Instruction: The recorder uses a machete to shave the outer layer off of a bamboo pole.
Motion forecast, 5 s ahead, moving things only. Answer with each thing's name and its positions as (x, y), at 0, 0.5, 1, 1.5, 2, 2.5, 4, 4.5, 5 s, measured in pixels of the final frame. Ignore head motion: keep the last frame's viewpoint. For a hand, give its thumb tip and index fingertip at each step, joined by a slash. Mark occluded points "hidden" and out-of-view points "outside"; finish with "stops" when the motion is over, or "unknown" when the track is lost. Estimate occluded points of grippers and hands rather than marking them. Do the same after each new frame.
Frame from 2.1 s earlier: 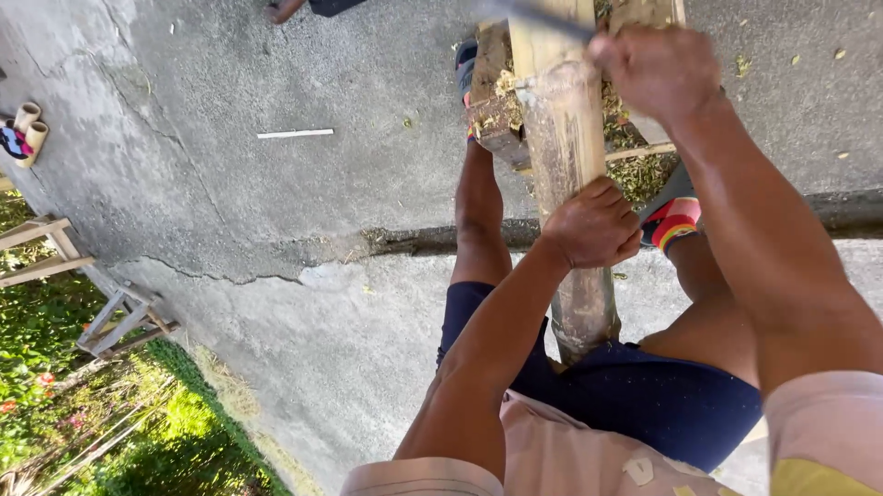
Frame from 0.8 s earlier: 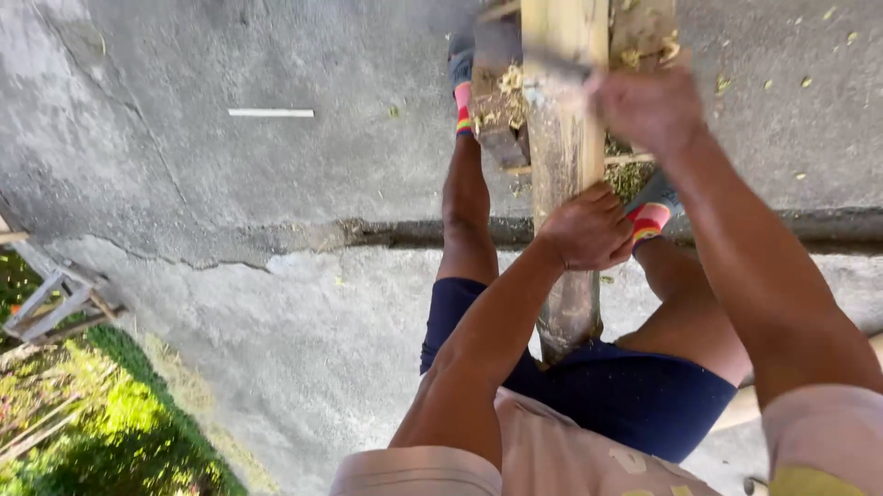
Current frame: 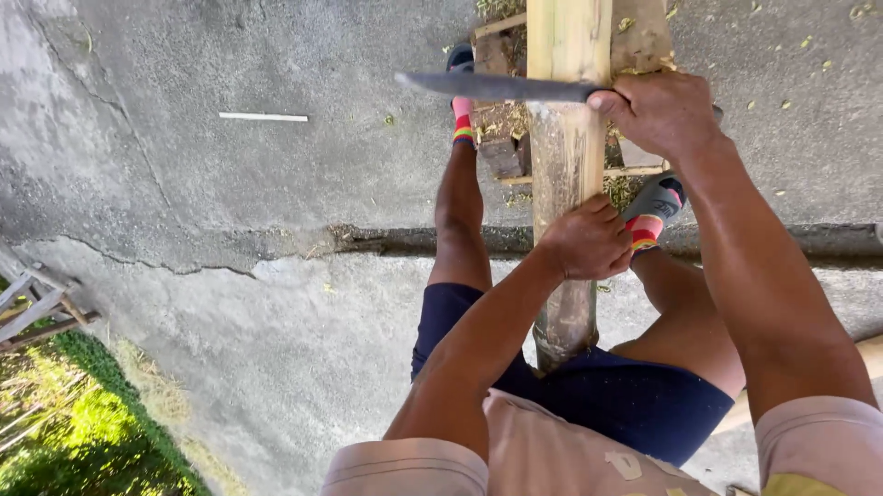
machete with dark handle: (559, 91) (561, 58) (561, 75) (576, 53) (559, 84) (571, 39) (577, 61) (574, 80) (562, 81)
thick, partly shaved bamboo pole: (567, 131) (546, 97) stops
left hand: (630, 252)/(605, 244) (532, 57)/(486, 38) (532, 54)/(487, 46) (543, 45)/(516, 39) (559, 65)/(504, 45) (557, 27)/(543, 38) (578, 51)/(533, 29) (579, 69)/(529, 37) (566, 70)/(512, 49)
right hand: (591, 100)/(630, 110) (596, 74)/(641, 87) (605, 88)/(646, 102) (612, 90)/(651, 114) (612, 112)/(635, 138) (608, 86)/(639, 124) (613, 97)/(633, 136) (612, 105)/(628, 140) (612, 108)/(621, 145)

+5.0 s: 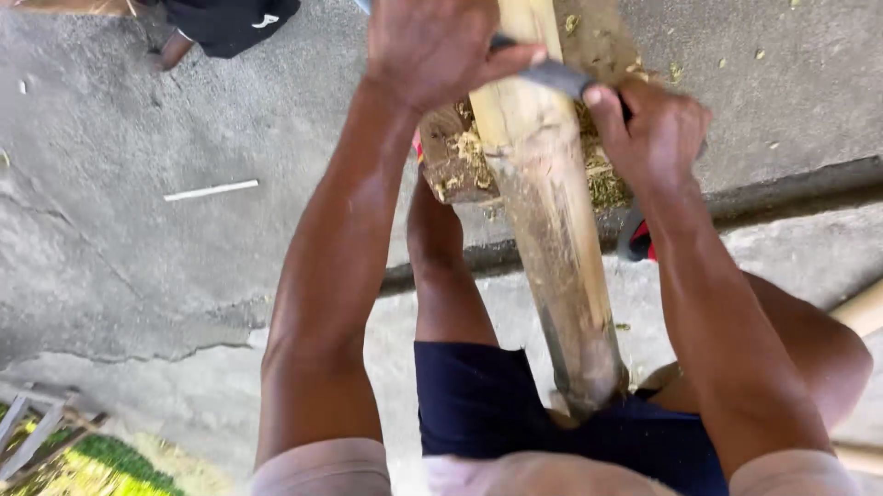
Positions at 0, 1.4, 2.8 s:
right hand: (611, 85)/(629, 121) (613, 84)/(650, 109) (614, 83)/(645, 114)

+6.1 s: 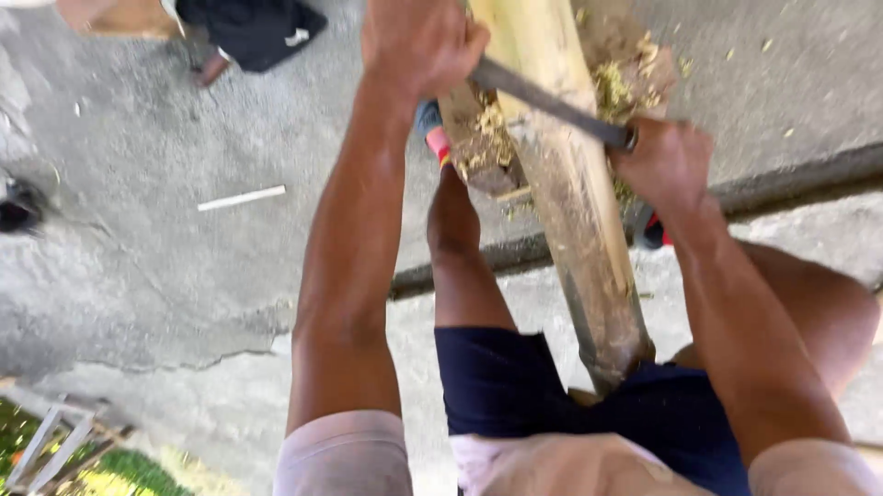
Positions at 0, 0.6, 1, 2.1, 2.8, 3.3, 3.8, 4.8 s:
machete with dark handle: (545, 102) (550, 86) (545, 104) (545, 113) (534, 89) (535, 66) (529, 82) (533, 107)
left hand: (476, 19)/(438, 43) (475, 20)/(443, 43) (476, 22)/(442, 41) (475, 27)/(441, 42) (462, 33)/(437, 45) (464, 3)/(437, 23) (452, 22)/(420, 47) (462, 23)/(425, 50)
right hand: (617, 129)/(629, 135) (620, 119)/(625, 138) (619, 128)/(632, 128) (609, 131)/(624, 147) (594, 136)/(612, 131) (603, 117)/(619, 122) (593, 136)/(616, 127) (594, 144)/(611, 143)

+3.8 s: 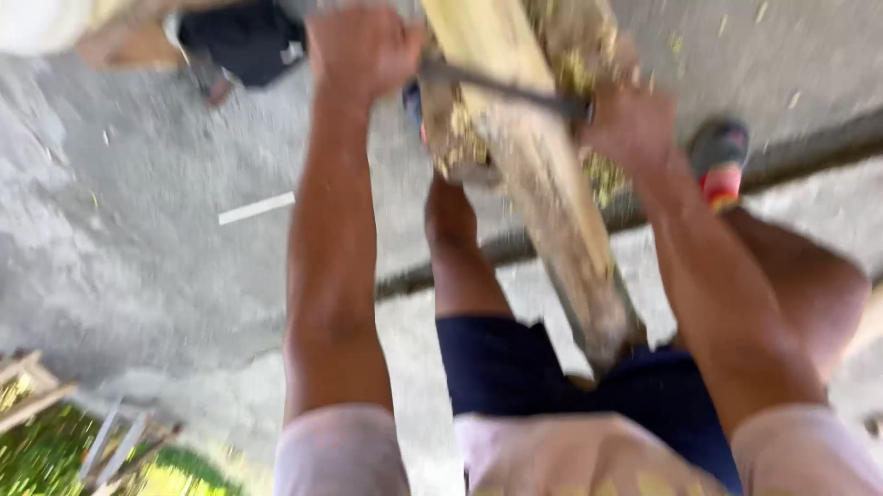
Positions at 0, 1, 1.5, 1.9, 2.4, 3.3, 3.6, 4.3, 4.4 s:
machete with dark handle: (499, 88) (505, 113) (501, 131) (511, 130) (512, 122) (524, 58) (517, 96) (569, 51) (561, 48)
thick, partly shaved bamboo pole: (527, 138) (527, 138) (527, 138) (527, 138) (527, 138) (519, 161) (522, 159) (499, 156) (497, 154)
left hand: (417, 40)/(391, 66) (426, 40)/(394, 68) (428, 65)/(396, 87) (420, 84)/(396, 105) (417, 51)/(398, 79) (561, 150)/(487, 175) (516, 138)/(487, 169) (507, 141)/(480, 172) (507, 142)/(480, 175)
right hand: (570, 135)/(592, 124) (571, 142)/(588, 140) (576, 158)/(585, 154) (583, 140)/(598, 140) (597, 124)/(611, 142) (590, 118)/(603, 119) (594, 122)/(604, 121) (596, 106)/(624, 91) (592, 99)/(609, 94)

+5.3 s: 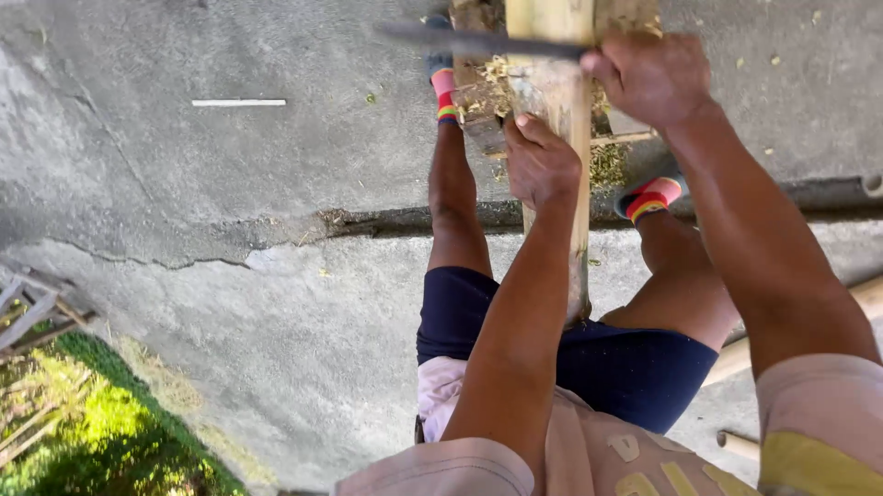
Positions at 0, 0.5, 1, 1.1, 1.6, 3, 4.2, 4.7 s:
machete with dark handle: (545, 48) (574, 15) (562, 15) (561, 16) (557, 28) (645, 133) (610, 128) (629, 127)
left hand: (522, 119)/(514, 121) (526, 122)/(516, 127) (524, 121)/(522, 129) (524, 120)/(519, 128) (520, 118)/(521, 128) (584, 129)/(523, 124) (567, 144)/(526, 134) (574, 162)/(539, 148)
right hand: (588, 63)/(623, 74) (613, 53)/(618, 67) (593, 59)/(606, 80) (594, 54)/(604, 81) (584, 66)/(603, 85) (603, 194)/(589, 195) (589, 207)/(596, 192) (598, 191)/(590, 192)

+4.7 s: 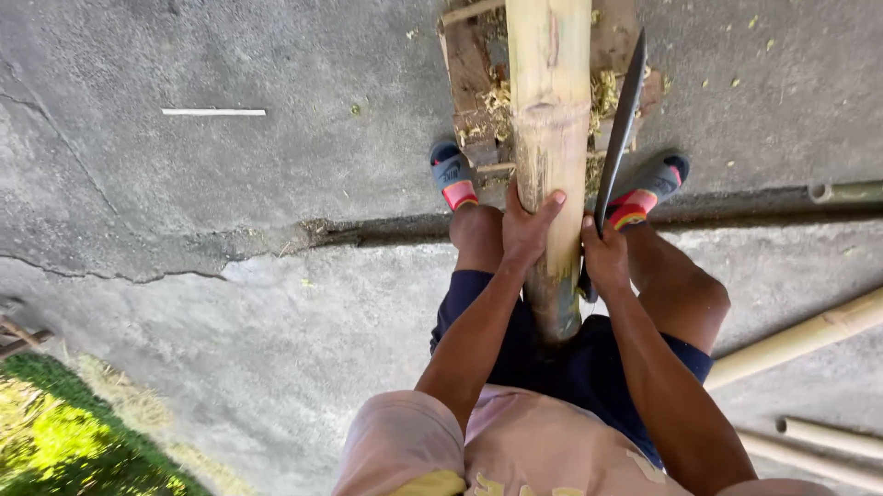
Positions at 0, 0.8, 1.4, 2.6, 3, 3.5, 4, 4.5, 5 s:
machete with dark handle: (614, 158) (628, 193) (579, 159) (562, 143) (559, 118) (559, 149) (559, 139) (565, 139) (572, 136)
thick, partly shaved bamboo pole: (550, 131) (553, 154) (552, 169) stops
left hand: (565, 198)/(528, 179) (575, 206)/(542, 193) (503, 127)/(481, 104) (490, 74)/(463, 92) (485, 77)/(462, 100) (498, 80)/(466, 91) (495, 80)/(467, 98) (485, 73)/(459, 98) (492, 69)/(465, 89)
right hand: (586, 220)/(578, 220) (616, 240)/(632, 227) (602, 186)/(612, 161) (581, 162)/(619, 173) (577, 157)/(619, 167) (577, 169)/(614, 183) (582, 171)/(613, 179) (574, 160)/(615, 173) (584, 152)/(626, 167)

